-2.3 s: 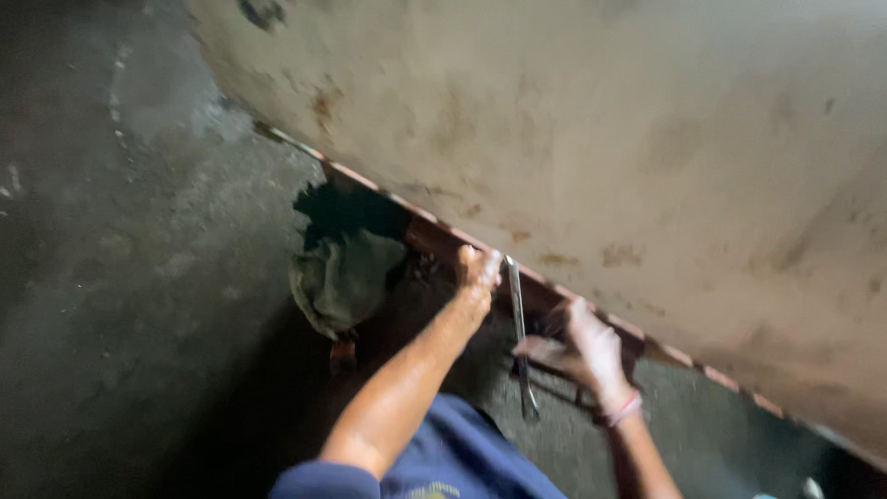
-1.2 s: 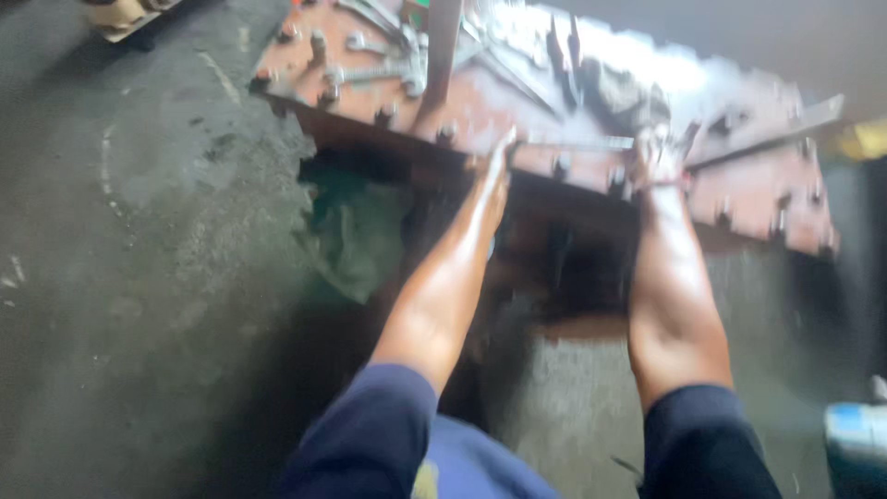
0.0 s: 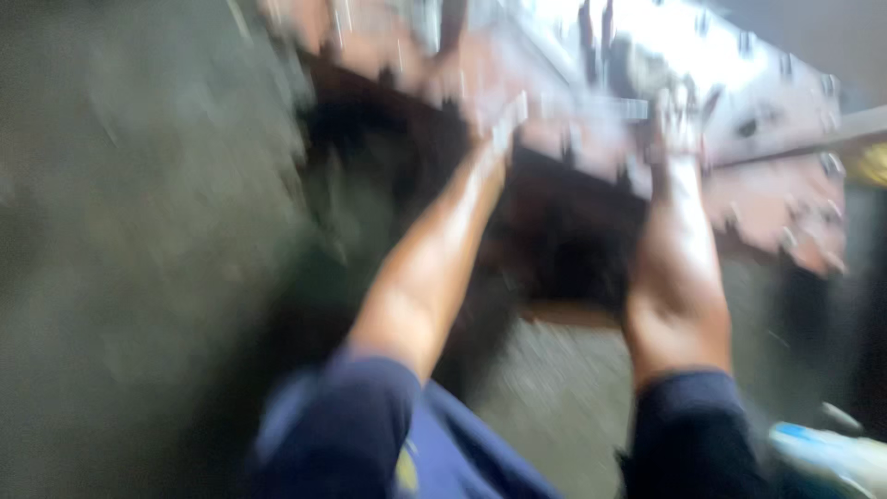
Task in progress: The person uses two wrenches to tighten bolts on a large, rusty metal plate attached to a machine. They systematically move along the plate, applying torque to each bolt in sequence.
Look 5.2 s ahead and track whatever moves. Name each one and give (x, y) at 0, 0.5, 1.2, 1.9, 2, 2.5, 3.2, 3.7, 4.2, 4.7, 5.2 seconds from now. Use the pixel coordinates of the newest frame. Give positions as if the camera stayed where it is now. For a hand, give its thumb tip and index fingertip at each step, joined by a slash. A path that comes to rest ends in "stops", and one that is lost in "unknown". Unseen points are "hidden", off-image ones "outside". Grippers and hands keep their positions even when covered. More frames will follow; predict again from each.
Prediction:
long steel ring wrench: (610, 107) (591, 163) (599, 244) (608, 338) (604, 344) (605, 332) (639, 263) (632, 257) (607, 268) (617, 264) (625, 260)
steel open-ended wrench: hidden (484, 249) (565, 240) (539, 259) (559, 264) (538, 272) (544, 270) (529, 267) (531, 279) (526, 283) (524, 293)
left hand: (523, 79)/(516, 96) (507, 202)/(508, 197) (559, 197)/(562, 194) (555, 225)/(559, 213) (559, 225)/(560, 214) (551, 244)/(555, 242) (540, 215)/(544, 210) (540, 202)/(541, 200) (543, 203)/(543, 202) (544, 196)/(543, 198) (549, 197)/(548, 199)
right hand: (637, 110)/(679, 70) (584, 167)/(580, 148) (639, 205)/(645, 213) (634, 293)/(611, 325) (630, 303)/(606, 337) (621, 300)/(599, 334) (623, 217)/(622, 241) (607, 206)/(611, 220) (590, 217)/(590, 252) (650, 176)/(646, 210) (636, 208)/(634, 235)

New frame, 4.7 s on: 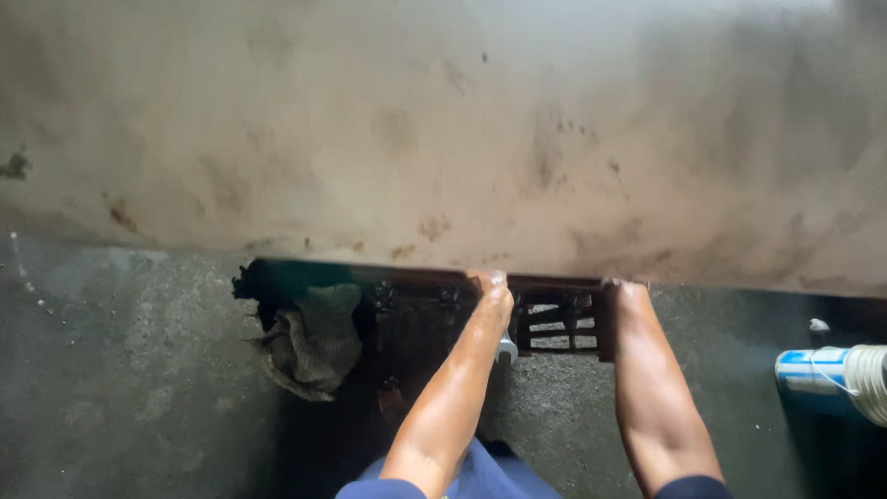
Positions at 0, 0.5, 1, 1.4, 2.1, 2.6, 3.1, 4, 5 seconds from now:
long steel ring wrench: (579, 301) (585, 293) (592, 286) (592, 279) (591, 269) (592, 260) (593, 251) hidden (574, 289)
steel open-ended wrench: (506, 333) (507, 343) (499, 328) (495, 352) (517, 300) (497, 344) (507, 306) hidden (485, 310)
left hand: (495, 248)/(494, 246) (499, 247)/(499, 247) (496, 247)/(496, 248) (503, 254)/(505, 257) (513, 220)/(515, 225) (513, 260)/(515, 266) (500, 235)/(501, 243) (471, 288)/(469, 293) (505, 237)/(501, 245)
right hand: (580, 214)/(587, 240) (578, 245)/(586, 264) (568, 263)/(577, 282) (595, 273)/(603, 279) (598, 292)/(621, 300) (614, 301)/(626, 295) (608, 260)/(623, 262) (655, 282)/(648, 286) (683, 302)/(640, 321)

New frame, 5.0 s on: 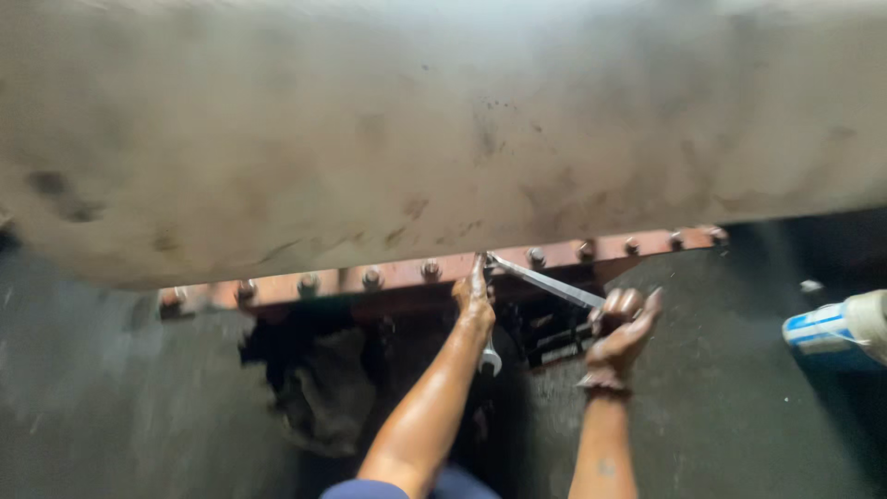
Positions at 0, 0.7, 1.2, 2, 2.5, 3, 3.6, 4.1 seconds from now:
long steel ring wrench: (565, 290) (554, 263) (565, 268) (600, 240) (564, 320) (633, 311) hidden hidden
steel open-ended wrench: (488, 333) (470, 336) (478, 322) (539, 284) (542, 281) (522, 323) (548, 326) (559, 347)
left hand: (491, 258)/(489, 267) (473, 249)/(472, 259) (486, 260)/(484, 269) (515, 261)/(513, 254) (525, 264)/(528, 262) (509, 289)/(505, 284) (510, 268)/(507, 280) (542, 259)/(540, 271)
right hand: (667, 279)/(633, 306) (658, 235)/(625, 242) (634, 246)/(611, 250) (580, 240)/(598, 244) (572, 287)/(561, 300) (627, 289)/(623, 312) (581, 249)/(582, 249) (602, 263)/(610, 262)

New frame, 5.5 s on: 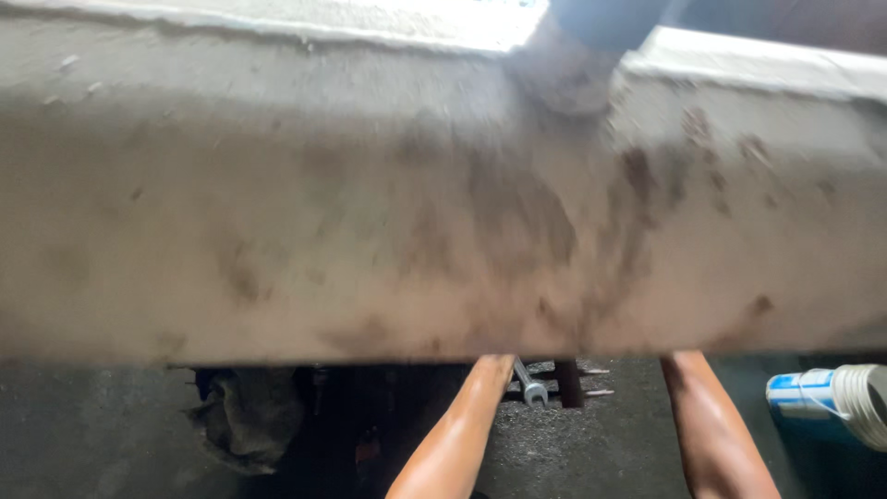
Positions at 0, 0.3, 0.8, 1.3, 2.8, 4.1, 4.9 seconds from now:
long steel ring wrench: hidden (581, 306) (575, 295) (568, 284) (584, 286) hidden (562, 294)
steel open-ended wrench: (524, 377) (523, 345) (508, 368) (506, 348) (528, 326) (505, 363) (511, 341)
left hand: (505, 291)/(510, 301) (493, 278)/(496, 288) (492, 292)/(497, 305) (478, 267)/(484, 284) (501, 228)/(512, 257) (475, 280)/(473, 286) (485, 280)/(467, 292)
right hand: (607, 293)/(628, 296) (600, 305)/(623, 316) (610, 306)/(630, 307) (600, 278)/(619, 274) (596, 310)/(627, 296) (577, 305)/(592, 281) (562, 311)/(581, 256)

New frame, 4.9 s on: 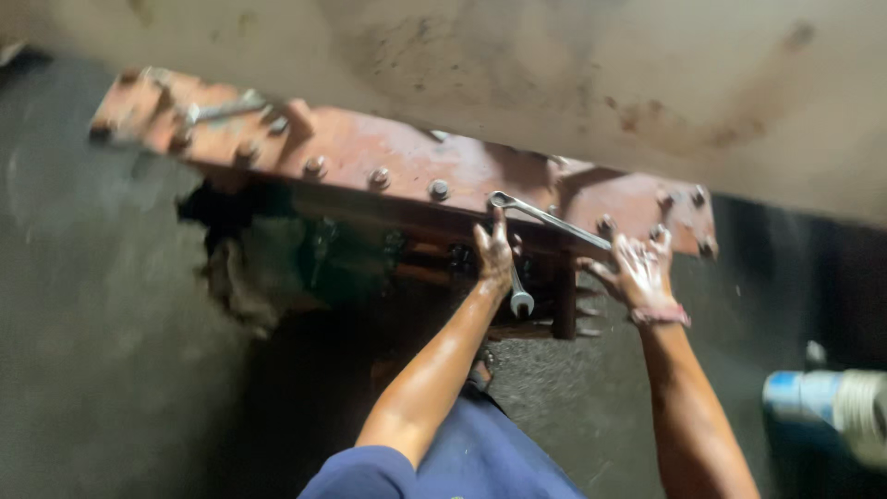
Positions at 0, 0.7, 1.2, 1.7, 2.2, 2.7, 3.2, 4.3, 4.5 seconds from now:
long steel ring wrench: (575, 230) (568, 216) (570, 227) (629, 220) (592, 262) (653, 289) (608, 230) (617, 227) (619, 226)
steel open-ended wrench: (514, 272) (506, 258) (500, 268) (550, 255) (531, 269) (500, 281) (517, 305) stops
left hand: (499, 203)/(480, 220) (494, 163)/(490, 194) (516, 226)/(514, 229) (530, 211)/(537, 208) (522, 240)/(526, 236) (509, 251)/(518, 253) (534, 214)/(513, 234) (543, 197)/(534, 222) (541, 194)/(530, 221)
right hand: (572, 246)/(604, 194) (570, 242)/(600, 228) (558, 236)/(587, 236) (596, 210)/(613, 220) (600, 238)/(598, 249) (646, 263)/(643, 294) (616, 210)/(620, 219) (638, 189)/(663, 168) (622, 231)/(664, 225)

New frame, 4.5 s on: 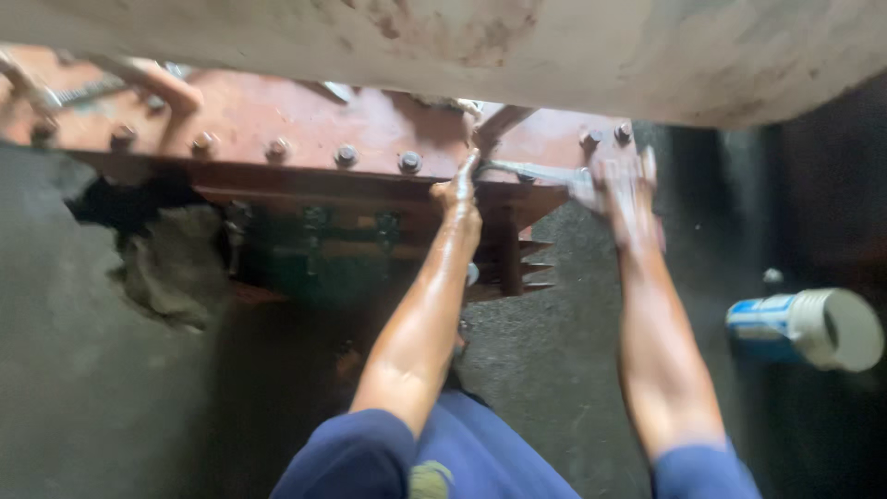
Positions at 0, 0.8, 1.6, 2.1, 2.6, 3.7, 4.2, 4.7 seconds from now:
long steel ring wrench: (554, 175) hidden (575, 187) (563, 155) (550, 204) (542, 144) (541, 156) (560, 147)
steel open-ended wrench: (473, 263) hidden (471, 272) (474, 277) hidden hidden (429, 257) (525, 214)
left hand: (477, 152)/(471, 181) (471, 182)/(469, 196) (479, 165)/(470, 182) (482, 165)/(483, 177) (485, 133)/(484, 154) (454, 146)/(448, 178) (454, 173)/(433, 191) (498, 174)/(506, 175)
right hand: (557, 179)/(597, 168) (573, 167)/(605, 173) (580, 197)/(622, 195) (575, 180)/(594, 147) (568, 240)/(591, 235) (548, 171)/(562, 121) (541, 172)/(565, 122) (572, 97)/(566, 102)

